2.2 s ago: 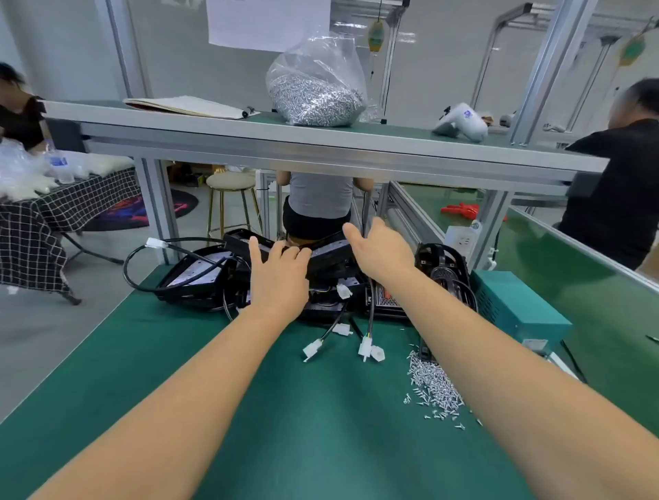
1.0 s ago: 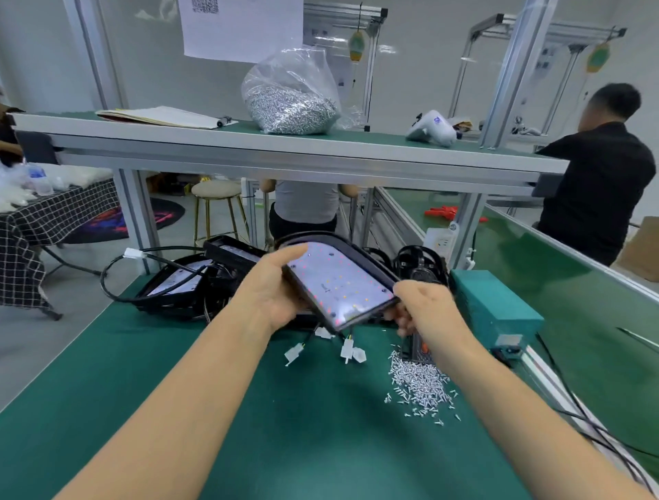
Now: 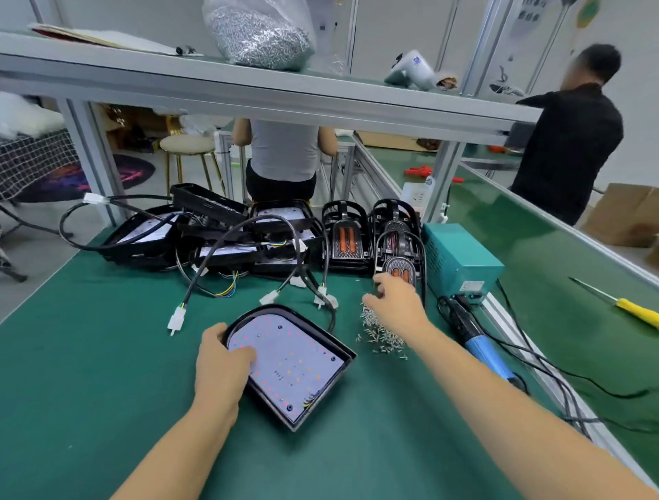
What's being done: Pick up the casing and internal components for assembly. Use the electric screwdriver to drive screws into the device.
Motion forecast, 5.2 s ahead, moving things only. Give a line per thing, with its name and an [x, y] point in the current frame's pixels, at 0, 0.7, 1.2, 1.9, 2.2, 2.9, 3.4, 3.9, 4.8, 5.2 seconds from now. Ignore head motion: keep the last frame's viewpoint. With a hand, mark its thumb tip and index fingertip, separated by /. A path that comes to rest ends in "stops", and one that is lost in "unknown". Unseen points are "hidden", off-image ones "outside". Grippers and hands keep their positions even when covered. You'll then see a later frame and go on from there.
black lamp casing with LED board and cable: [285, 364] [291, 366] [298, 369] [292, 377] [290, 378] [295, 379] [291, 376] [272, 358] stops
black insert frame with two orange strips: [399, 263] [400, 263] [364, 291] [270, 372] [276, 378] [320, 366] stops
blue and black electric screwdriver: [486, 356] [486, 356] [486, 356] [486, 356] [486, 356] [486, 356] [488, 360] [528, 330] [562, 297] [552, 278]
left hand: [254, 355]/[231, 325] [247, 345]/[246, 341] [254, 328]/[259, 332] [238, 325]/[268, 326] [239, 324]/[267, 328] [226, 343]/[243, 348] [220, 347]/[224, 333] [370, 335]/[373, 344] [373, 346]/[376, 349] [349, 301]/[357, 293]
right hand: [366, 294]/[371, 284] [417, 270]/[416, 267] [378, 266]/[378, 268] [307, 324]/[305, 325] [312, 331]/[309, 325] [347, 327]/[338, 312] [477, 374]/[498, 366] [502, 345]/[490, 315] [519, 280]/[532, 258] [524, 249]/[536, 232]

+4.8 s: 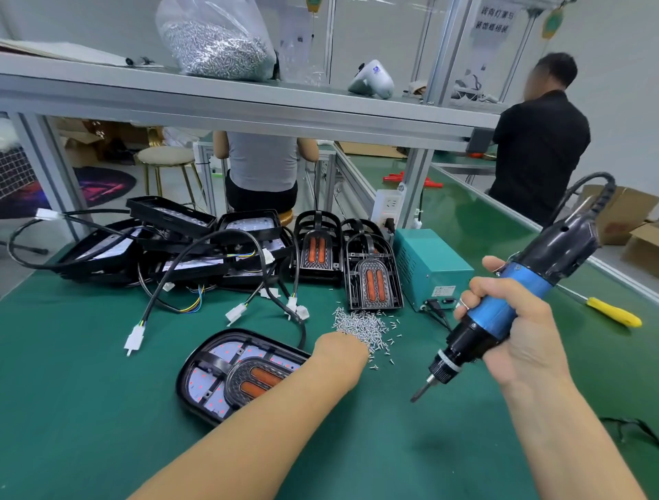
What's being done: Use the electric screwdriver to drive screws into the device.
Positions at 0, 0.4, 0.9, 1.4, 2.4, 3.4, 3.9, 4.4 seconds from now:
black lamp casing with LED board and cable: [235, 375] [235, 375] [235, 375] [235, 375] [257, 392] [258, 386] stops
blue and black electric screwdriver: [510, 301] [491, 281] [389, 270] [385, 274] [323, 273] [282, 271] [270, 269] [267, 266]
small silver screw: hidden [295, 299] [262, 334] [266, 336] [239, 343] [227, 351] stops
left hand: [340, 357]/[344, 359] [305, 313]/[314, 304] [260, 334]/[266, 336] [265, 337]/[273, 335] [195, 368]/[188, 379] [197, 355]/[185, 366] stops
right hand: [471, 284]/[483, 262] [471, 253]/[481, 236] [393, 242]/[404, 224] [387, 250]/[399, 226] [319, 263]/[334, 237] [281, 264]/[294, 241] [271, 266]/[280, 242] [267, 263]/[278, 249]

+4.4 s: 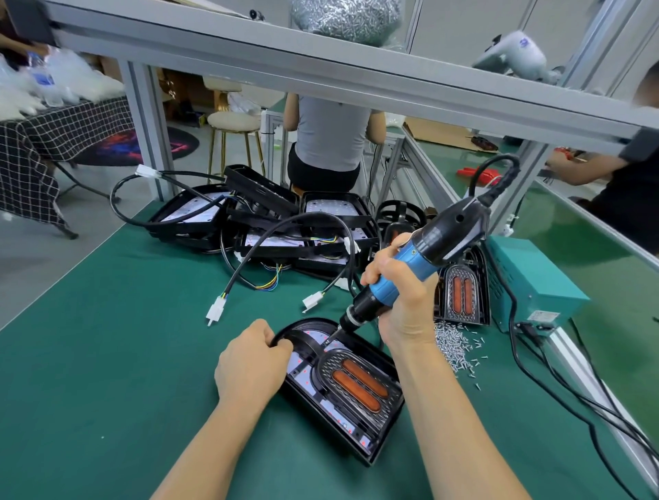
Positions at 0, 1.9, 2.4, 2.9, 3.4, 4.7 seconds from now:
black lamp casing with LED board and cable: [340, 385] [360, 391] [343, 382] [343, 384] [341, 385] [407, 405]
blue and black electric screwdriver: [404, 273] [396, 243] [403, 278] [461, 283] [621, 367] [653, 386]
left hand: [275, 339]/[264, 345] [395, 237]/[375, 203] [282, 340]/[297, 342] [275, 338]/[290, 339] [277, 341]/[273, 322] [447, 352]/[447, 357]
right hand: [374, 260]/[393, 247] [352, 241]/[374, 223] [370, 261]/[387, 261] [436, 257]/[459, 246] [580, 329]/[605, 334] [619, 336]/[657, 341]

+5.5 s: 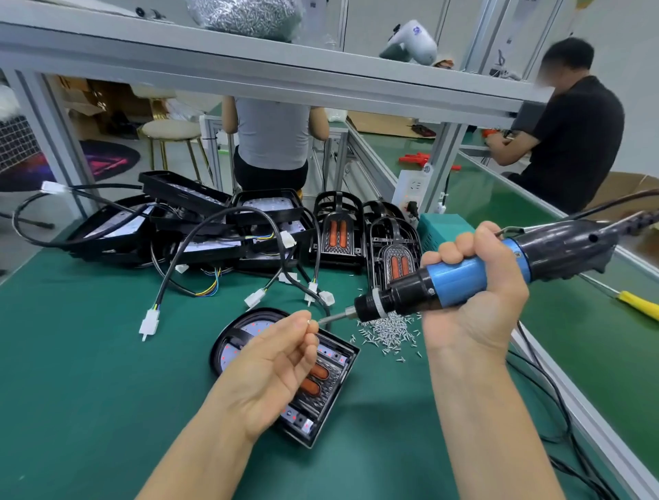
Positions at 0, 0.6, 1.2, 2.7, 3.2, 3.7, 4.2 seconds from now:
black lamp casing with LED board and cable: [299, 381] [299, 381] [294, 381] [288, 375] [288, 375] [288, 375] [271, 386]
blue and black electric screwdriver: [476, 273] [470, 269] [410, 287] [521, 288] [484, 269] [441, 271] [315, 296]
small silver screw: hidden hidden hidden hidden [312, 336] [289, 347] [224, 385]
left hand: [309, 323]/[316, 317] [311, 327]/[318, 313] [320, 333]/[323, 344] [360, 308]/[365, 316] [308, 350]/[314, 338] [287, 362]/[294, 352] [212, 360]/[225, 353]
right hand: [467, 235]/[482, 233] [452, 233]/[472, 227] [381, 258]/[397, 250] [497, 252]/[519, 247] [476, 231]/[488, 226] [428, 234]/[441, 227] [288, 270]/[306, 256]

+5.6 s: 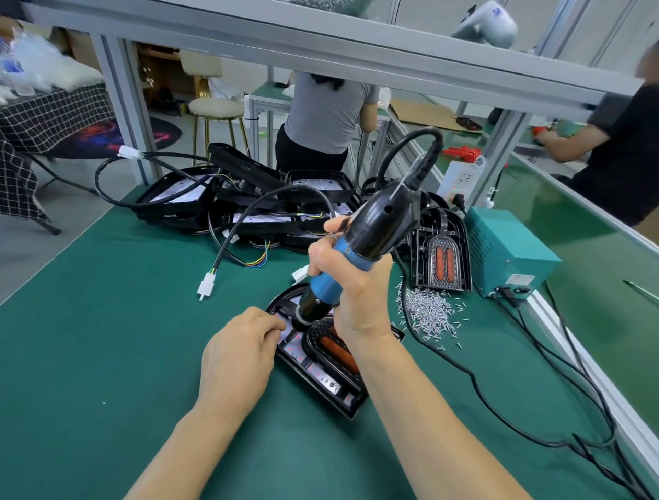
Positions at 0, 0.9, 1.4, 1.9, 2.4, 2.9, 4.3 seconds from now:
black lamp casing with LED board and cable: [321, 353] [343, 348] [343, 348] [343, 348] [343, 348] [326, 346] [330, 352]
blue and black electric screwdriver: [342, 270] [567, 285] [602, 281] [570, 274] [511, 293] [447, 328] [564, 350]
small silver screw: hidden hidden [420, 292] [374, 321] [345, 356] [344, 400] hidden
left hand: [272, 325]/[285, 325] [393, 299]/[400, 305] [413, 295]/[424, 293] [374, 330]/[377, 321] [339, 359]/[353, 356] [319, 370]/[329, 374] [390, 290]/[403, 291]
right hand: [309, 250]/[323, 241] [523, 253]/[547, 250] [563, 252]/[587, 250] [544, 235]/[554, 230] [476, 254]/[494, 238] [407, 293]/[425, 273] [511, 307]/[536, 347]

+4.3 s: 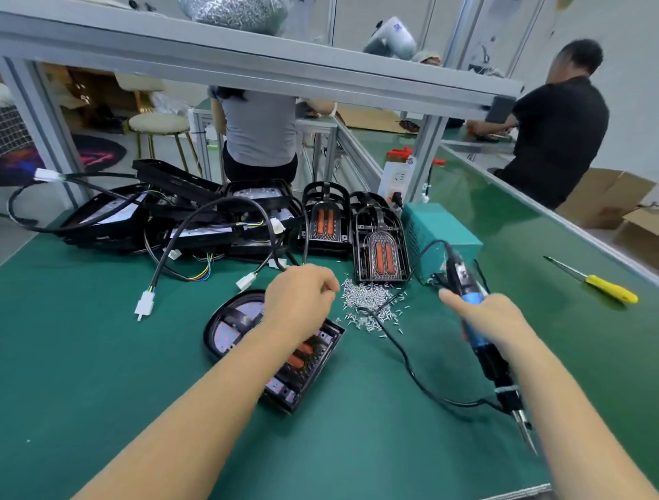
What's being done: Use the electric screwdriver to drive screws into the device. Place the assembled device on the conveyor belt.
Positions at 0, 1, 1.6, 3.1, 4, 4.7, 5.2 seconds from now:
black lamp casing with LED board and cable: [273, 353] [286, 344] [273, 349] [371, 200] [332, 215] [324, 215] [464, 217]
blue and black electric screwdriver: [478, 320] [454, 329] [460, 335] stops
left hand: [326, 286]/[339, 286] [276, 299]/[290, 293] [229, 339]/[195, 324] [221, 289]/[216, 257] [198, 215]/[192, 207] unknown
right hand: [439, 289]/[464, 322] [426, 318]/[457, 318] [309, 316]/[333, 333] [393, 211]/[368, 218] [351, 216]/[330, 230] [344, 223]/[310, 239] [482, 226]/[459, 229]

